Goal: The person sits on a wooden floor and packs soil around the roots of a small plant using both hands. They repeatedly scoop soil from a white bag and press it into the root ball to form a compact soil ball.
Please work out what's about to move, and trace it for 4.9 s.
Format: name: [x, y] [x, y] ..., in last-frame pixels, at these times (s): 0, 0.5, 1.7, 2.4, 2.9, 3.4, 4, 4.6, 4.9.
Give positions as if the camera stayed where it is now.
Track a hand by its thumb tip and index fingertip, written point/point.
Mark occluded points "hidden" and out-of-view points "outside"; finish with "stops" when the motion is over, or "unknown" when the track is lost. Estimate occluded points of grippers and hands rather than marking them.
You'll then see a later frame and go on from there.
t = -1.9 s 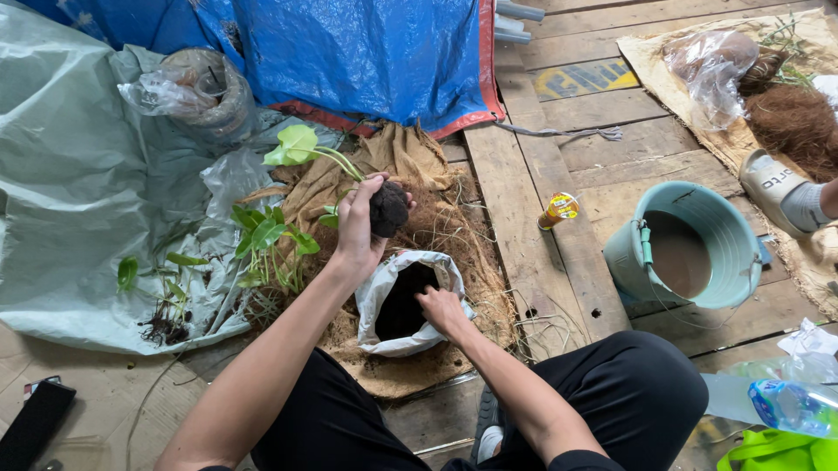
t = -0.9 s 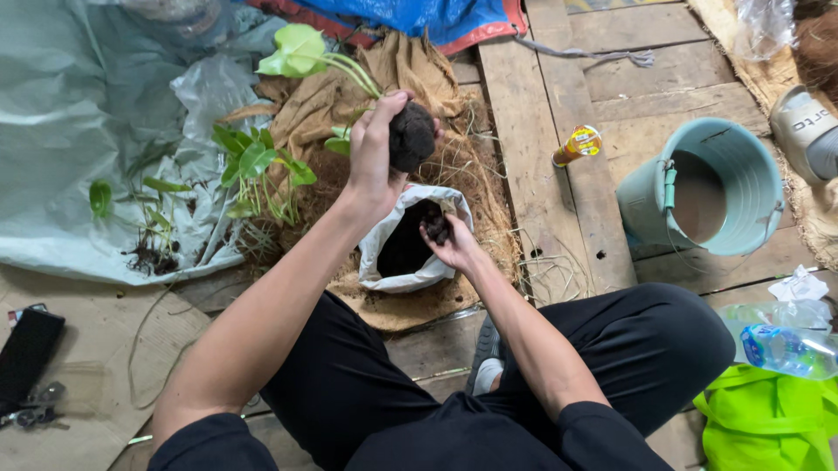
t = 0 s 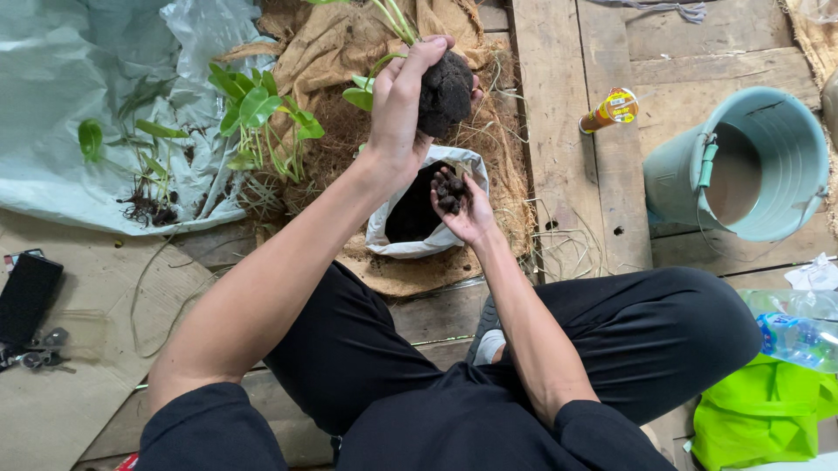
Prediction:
small green plant with soil root ball: [443, 89] [445, 95] [444, 104] [441, 105] [424, 83] [400, 76] [403, 85] [406, 90] [410, 93]
left hand: [438, 45]/[457, 44] [438, 50]/[456, 48] [438, 61]/[456, 57] [435, 65]/[451, 60] [411, 36]/[438, 52] [380, 28]/[401, 29] [386, 41]/[405, 38] [390, 44]/[409, 57] [395, 50]/[418, 65]
right hand: [464, 172]/[442, 168] [455, 177]/[436, 175] [424, 204]/[439, 185] [425, 201]/[431, 188] [440, 177]/[438, 170] [469, 108]/[474, 93] [471, 107]/[472, 99] [453, 150]/[453, 147] [480, 141]/[481, 125]

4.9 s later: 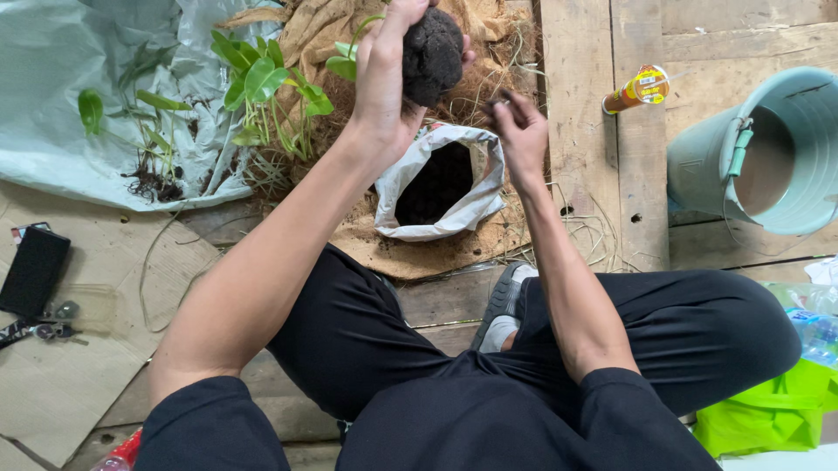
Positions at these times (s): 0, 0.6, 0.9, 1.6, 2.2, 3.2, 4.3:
right hand: [499, 108]/[502, 90] [444, 169]/[446, 156] [425, 183]/[437, 147] [424, 173]/[445, 152] [428, 184]/[428, 160] [427, 198]/[428, 174] [444, 186]/[422, 174]

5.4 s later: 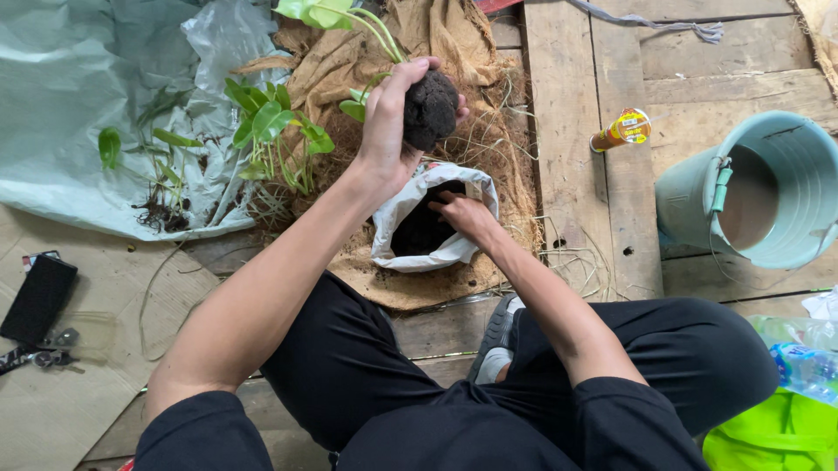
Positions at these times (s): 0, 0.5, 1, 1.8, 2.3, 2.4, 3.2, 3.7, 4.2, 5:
small green plant with soil root ball: [429, 107] [424, 104] [419, 103] [422, 132] [462, 147] [466, 150] [461, 111] [498, 123] [514, 132] [520, 58]
clump of dark soil: hidden hidden [447, 198] [511, 120] [522, 98] [517, 98] [562, 100] [562, 109] [597, 98] [583, 88]
left hand: [420, 65]/[440, 67] [412, 61]/[433, 62] [404, 59]/[428, 63] [447, 86]/[450, 113] [496, 114]/[494, 130] [496, 118]/[496, 133] [476, 70]/[484, 81] [532, 76]/[530, 89] [552, 75]/[557, 99] [521, 3]/[515, 17]
right hand: [445, 212]/[429, 204] [445, 196]/[445, 187] [458, 195]/[447, 187] [508, 125]/[504, 103] [510, 117]/[505, 83] [508, 114]/[505, 82] [555, 113]/[550, 85] [580, 107]/[560, 92] [607, 95]/[595, 83] [620, 74]/[590, 72]

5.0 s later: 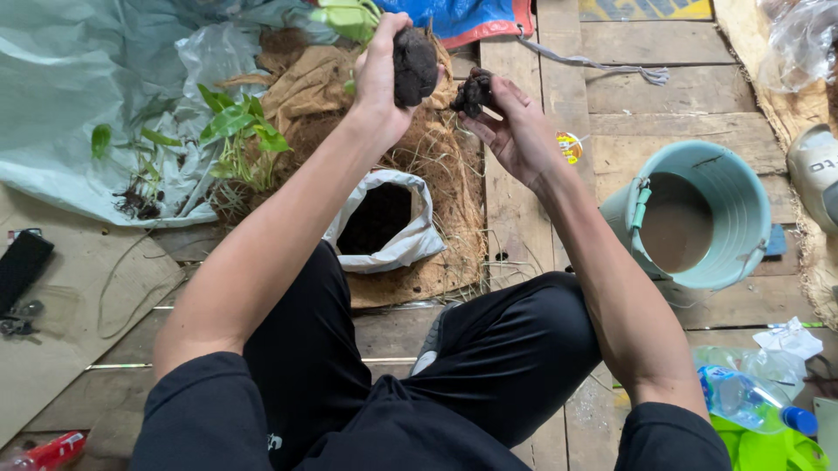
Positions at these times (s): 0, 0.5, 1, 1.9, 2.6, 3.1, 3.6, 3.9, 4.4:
small green plant with soil root ball: [412, 65] [356, 84] [349, 100] [373, 104] [387, 107] [395, 106] [393, 106] [398, 108] [366, 92]
clump of dark soil: [474, 94] [431, 96] [402, 101] [377, 83] hidden hidden hidden hidden hidden
left hand: [401, 19]/[407, 33] [343, 41]/[351, 57] [339, 57]/[346, 71] [363, 57]/[392, 78] [385, 63]/[404, 78] [387, 61]/[405, 79] [390, 61]/[407, 79] [395, 63]/[408, 78] [357, 47]/[374, 64]
right hand: [500, 82]/[481, 81] [455, 76]/[431, 74] [421, 82]/[402, 83] [379, 106]/[369, 63] [403, 108]/[390, 72] [431, 74]/[422, 64] [413, 95]/[413, 77] [426, 74]/[428, 66] [472, 138]/[475, 123]

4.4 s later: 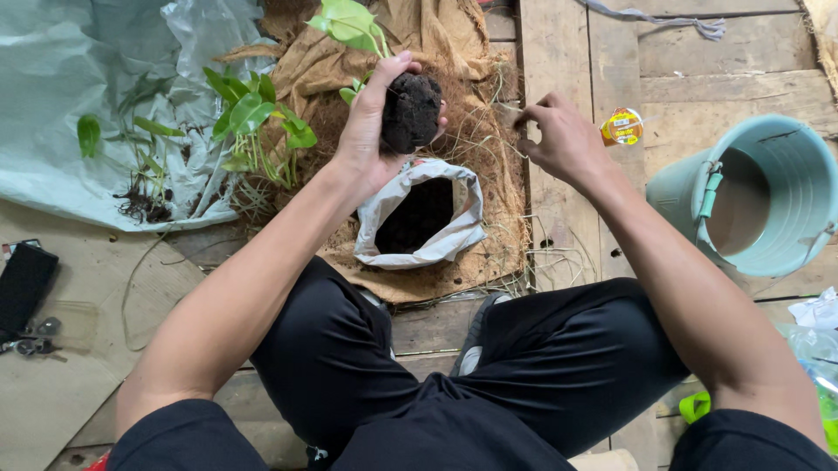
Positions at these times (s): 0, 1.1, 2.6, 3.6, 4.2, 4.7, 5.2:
small green plant with soil root ball: [410, 110] [429, 115] [422, 90] [427, 93] [418, 88] [434, 97] [453, 80]
left hand: [403, 59]/[417, 73] [424, 55]/[448, 72] [408, 45]/[428, 48] [413, 46]/[437, 55] [406, 43]/[422, 47] [434, 62]/[441, 55] [466, 65]/[462, 34]
right hand: [515, 144]/[518, 126] [441, 124]/[432, 80] [474, 110]/[476, 90] [473, 110]/[475, 95] [519, 97]/[529, 78] [494, 81]/[496, 42] [496, 27]/[445, 22]

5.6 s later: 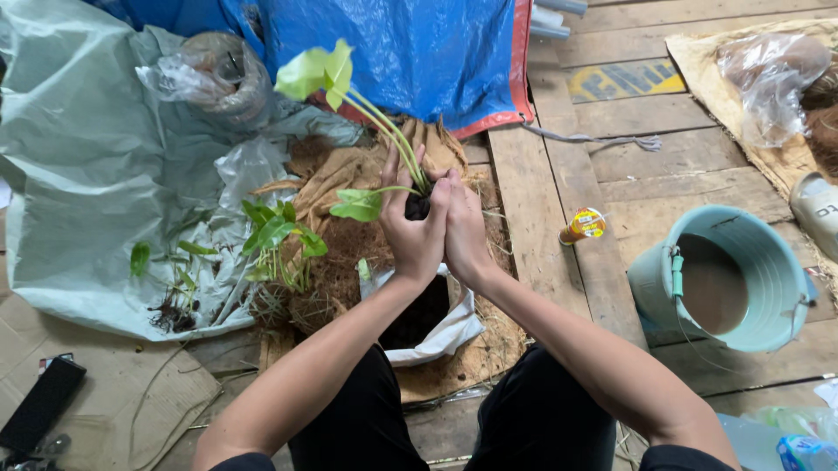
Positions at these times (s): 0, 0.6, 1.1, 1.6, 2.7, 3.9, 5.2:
small green plant with soil root ball: [420, 203] [426, 176] [427, 183] [422, 191] [431, 199] [471, 190] [472, 190]
left hand: [445, 184]/[419, 146] [422, 164]/[430, 160] [406, 159]/[427, 152] [395, 176]/[426, 162] [379, 167]/[432, 163] [449, 192]/[453, 174] [388, 169]/[394, 176]
right hand: [455, 176]/[426, 182] [451, 167]/[427, 164] [456, 148]/[438, 148] [439, 171]/[417, 183] [420, 199]/[419, 181] [507, 151]/[456, 160] [508, 154]/[463, 159]

